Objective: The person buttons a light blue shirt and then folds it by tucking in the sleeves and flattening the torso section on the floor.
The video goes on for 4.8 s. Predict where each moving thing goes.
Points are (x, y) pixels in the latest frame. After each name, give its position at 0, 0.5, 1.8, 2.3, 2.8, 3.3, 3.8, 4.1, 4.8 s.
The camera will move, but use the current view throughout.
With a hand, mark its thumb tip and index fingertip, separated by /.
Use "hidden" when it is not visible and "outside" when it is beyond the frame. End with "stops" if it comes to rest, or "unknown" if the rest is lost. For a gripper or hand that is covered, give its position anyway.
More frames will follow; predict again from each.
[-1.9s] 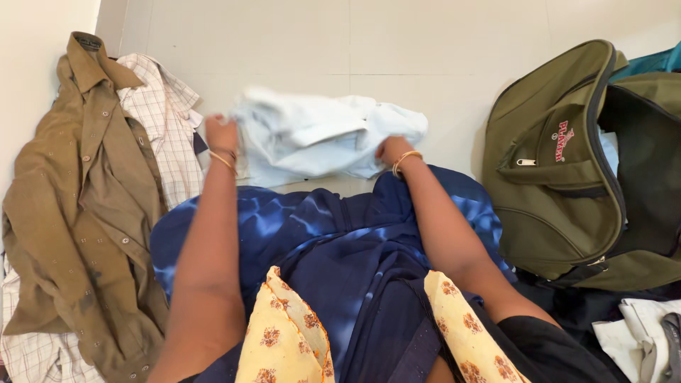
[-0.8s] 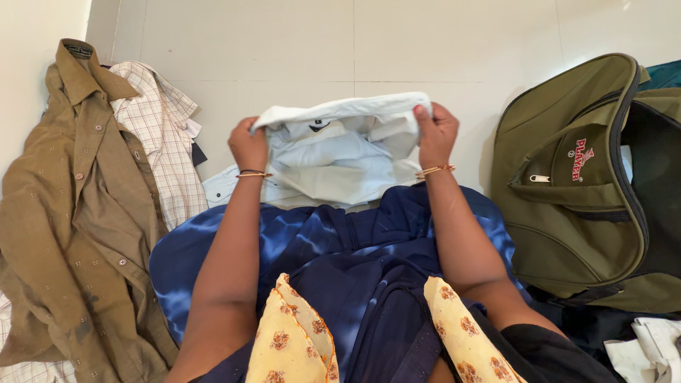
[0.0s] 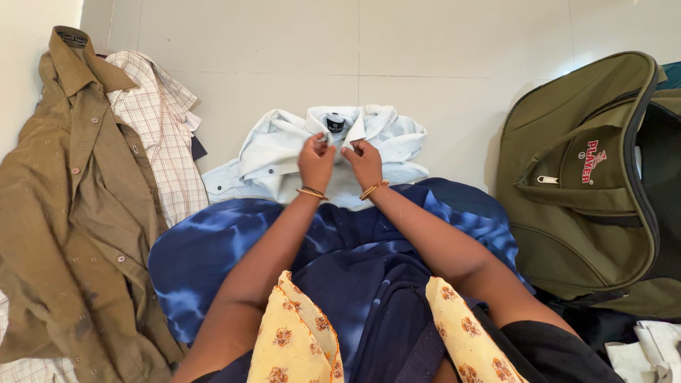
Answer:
left hand: (333, 147)/(323, 135) (340, 148)/(340, 145) (341, 143)/(333, 142) (343, 142)/(338, 144) (344, 141)/(338, 144) (342, 145)/(338, 150) (342, 145)/(339, 151) (343, 144)/(340, 151) (346, 142)/(351, 146)

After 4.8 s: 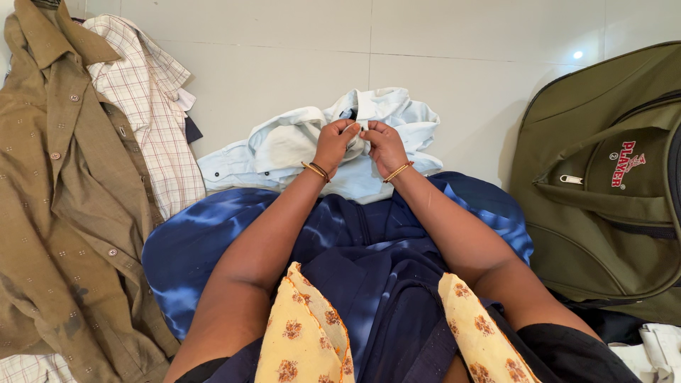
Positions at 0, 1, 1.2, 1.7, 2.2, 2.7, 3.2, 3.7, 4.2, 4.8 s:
left hand: (358, 126)/(362, 130) (356, 123)/(356, 131) (357, 125)/(356, 132) (356, 126)/(348, 127) (355, 122)/(352, 131) (358, 123)/(356, 130) (363, 122)/(350, 120) (337, 115)/(336, 108) (336, 118)/(335, 119) (337, 135)/(330, 128)
right hand: (362, 132)/(361, 128) (362, 130)/(360, 122) (364, 130)/(362, 123) (362, 132)/(360, 123) (360, 131)/(360, 122) (367, 123)/(364, 126) (383, 107)/(388, 106) (378, 120)/(385, 101) (379, 113)/(388, 109) (365, 132)/(367, 128)

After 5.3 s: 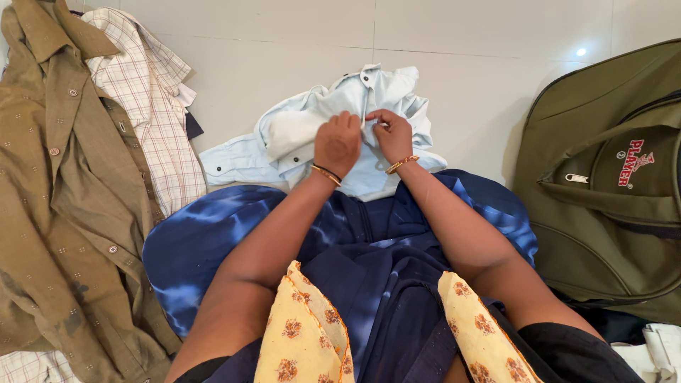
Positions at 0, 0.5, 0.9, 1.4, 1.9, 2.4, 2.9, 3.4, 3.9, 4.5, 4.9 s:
right hand: (376, 127)/(369, 119) (369, 120)/(368, 127) (370, 125)/(376, 112) (365, 123)/(367, 128) (370, 120)/(372, 122) (366, 126)/(366, 127) stops

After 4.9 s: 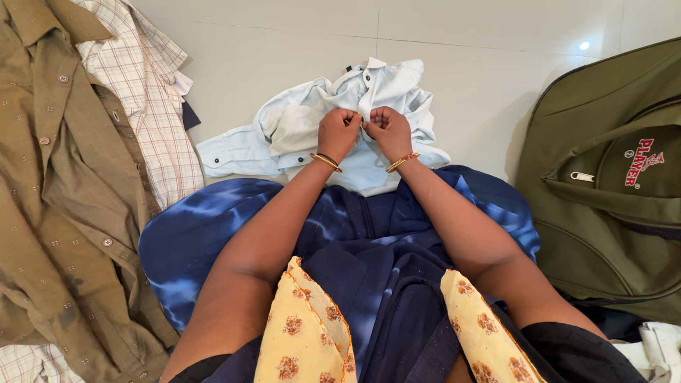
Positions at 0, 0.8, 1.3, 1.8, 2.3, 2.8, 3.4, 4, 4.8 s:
light blue shirt: (356, 132) (356, 131) (355, 132) (359, 125) (357, 123) (358, 123) (358, 121) stops
left hand: (359, 115)/(356, 120) (358, 112)/(360, 119) (360, 113)/(360, 115) (361, 121)/(354, 119) (348, 108)/(345, 105) (362, 118)/(355, 115) (355, 113)/(346, 118) (363, 119)/(360, 119) (364, 119)/(358, 123)
right hand: (364, 124)/(368, 119) (366, 113)/(363, 117) (362, 120)/(362, 121) (412, 88)/(411, 81) (400, 118)/(401, 114) (401, 107)/(405, 106) (391, 106)/(398, 104) (371, 118)/(373, 126) (370, 119)/(372, 124)

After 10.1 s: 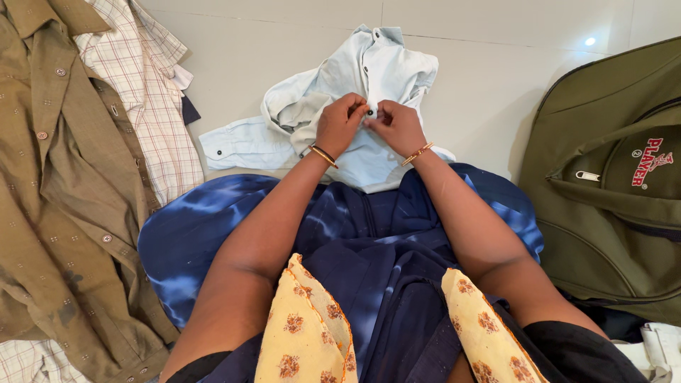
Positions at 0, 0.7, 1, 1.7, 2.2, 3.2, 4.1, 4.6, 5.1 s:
light blue shirt: (359, 113) (362, 110) (360, 108) (374, 80) (352, 91) (339, 91) stops
left hand: (367, 106)/(363, 106) (346, 89)/(341, 95) (345, 85)/(338, 92) (292, 39)/(297, 43) (336, 81)/(331, 91) (339, 132)/(335, 134) (340, 134)/(338, 141) (341, 136)/(340, 141) (339, 131)/(341, 141)
right hand: (368, 121)/(380, 118) (411, 113)/(408, 98) (404, 97)/(404, 92) outside (398, 125)/(403, 121) (354, 129)/(356, 127) (348, 133)/(349, 129) (346, 137)/(346, 131) (344, 138)/(345, 132)

